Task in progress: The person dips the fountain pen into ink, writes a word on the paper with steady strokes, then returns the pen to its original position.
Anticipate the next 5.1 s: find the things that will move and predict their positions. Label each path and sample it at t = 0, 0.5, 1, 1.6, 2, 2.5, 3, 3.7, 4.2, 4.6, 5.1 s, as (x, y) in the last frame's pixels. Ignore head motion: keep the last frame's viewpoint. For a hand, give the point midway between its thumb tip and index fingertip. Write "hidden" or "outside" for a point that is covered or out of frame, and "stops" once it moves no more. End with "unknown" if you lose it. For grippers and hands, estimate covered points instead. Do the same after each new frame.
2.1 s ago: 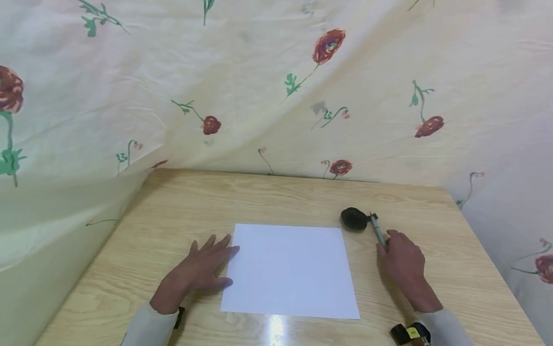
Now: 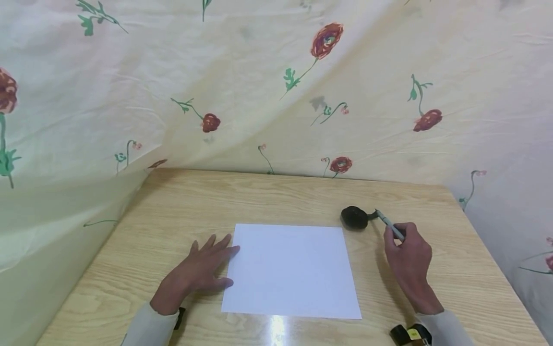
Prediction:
grey fountain pen: (391, 225) (388, 229) (391, 228) (390, 233) (386, 235) (372, 228) (370, 225) (375, 222) (361, 229) (338, 227) (309, 226)
right hand: (402, 229) (399, 230) (397, 221) (391, 223) (385, 224) (372, 223) (370, 222) (375, 212) (359, 212) (336, 212) (303, 217)

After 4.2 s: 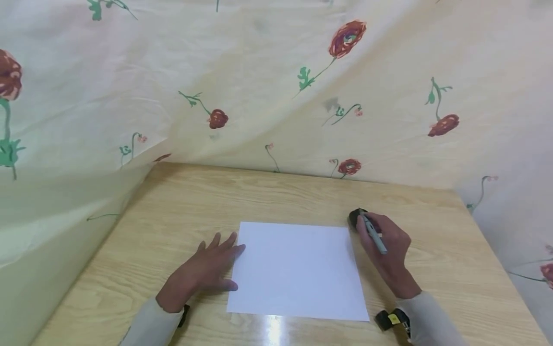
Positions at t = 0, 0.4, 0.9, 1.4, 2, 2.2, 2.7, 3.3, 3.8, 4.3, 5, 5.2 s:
grey fountain pen: (373, 234) (351, 231) (321, 230) (295, 232) (278, 243) (278, 243) (279, 244) (279, 244) (282, 245) (285, 245) (290, 246) (293, 247)
right hand: (372, 216) (349, 216) (316, 220) (289, 225) (273, 242) (273, 243) (275, 244) (275, 244) (277, 245) (281, 246) (287, 246) (289, 246)

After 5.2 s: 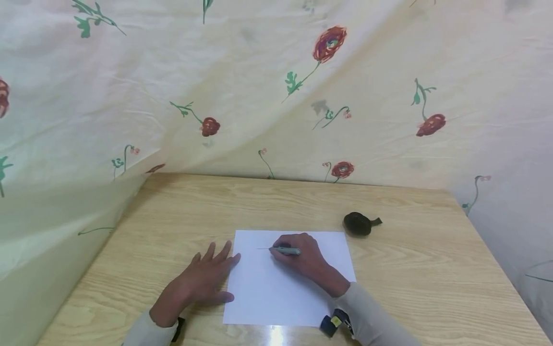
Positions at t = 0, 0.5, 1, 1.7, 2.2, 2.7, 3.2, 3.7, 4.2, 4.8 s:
grey fountain pen: (286, 250) (292, 250) (296, 250) (309, 250) (313, 250) (320, 251) (327, 252) (333, 253) (335, 253) (325, 244)
right hand: (282, 250) (288, 250) (292, 250) (304, 251) (308, 250) (314, 251) (321, 252) (328, 252) (329, 252) (318, 243)

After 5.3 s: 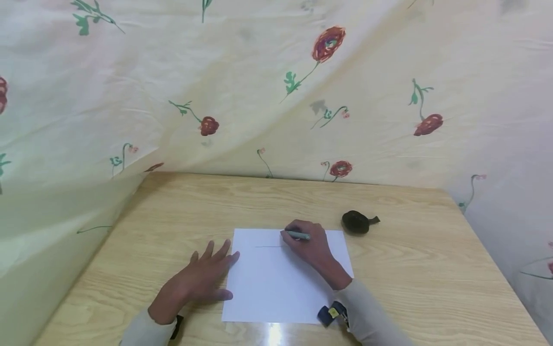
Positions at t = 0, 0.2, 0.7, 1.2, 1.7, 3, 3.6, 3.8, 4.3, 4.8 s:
grey fountain pen: (296, 235) (295, 235) (296, 235) (297, 235) (297, 235) (297, 240) (298, 243) (297, 244) (297, 249) (295, 251)
right hand: (294, 233) (294, 234) (295, 236) (295, 236) (296, 236) (296, 241) (297, 243) (296, 245) (295, 249) (294, 252)

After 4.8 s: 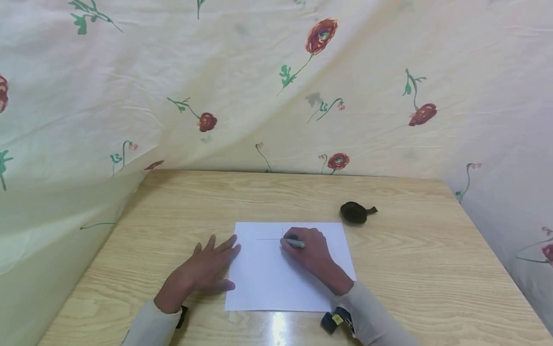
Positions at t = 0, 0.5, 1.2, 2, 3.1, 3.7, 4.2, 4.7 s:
grey fountain pen: (294, 242) (292, 247) (290, 255) (285, 260) (273, 276) (274, 275) (284, 260) (295, 248)
right hand: (293, 243) (292, 245) (290, 253) (284, 259) (269, 274) (269, 272) (280, 256) (294, 242)

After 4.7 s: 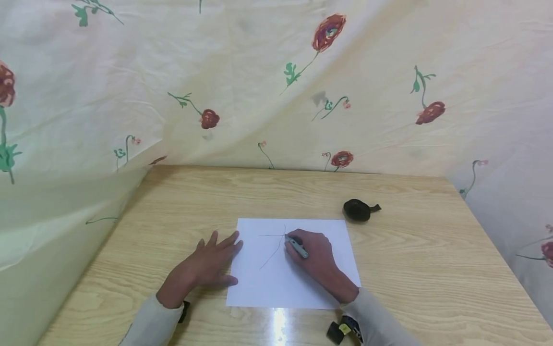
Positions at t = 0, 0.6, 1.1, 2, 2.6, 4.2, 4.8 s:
grey fountain pen: (297, 247) (296, 249) (296, 249) (297, 251) (298, 253) (309, 265) (313, 269)
right hand: (296, 241) (296, 243) (296, 244) (297, 245) (299, 248) (307, 258) (311, 262)

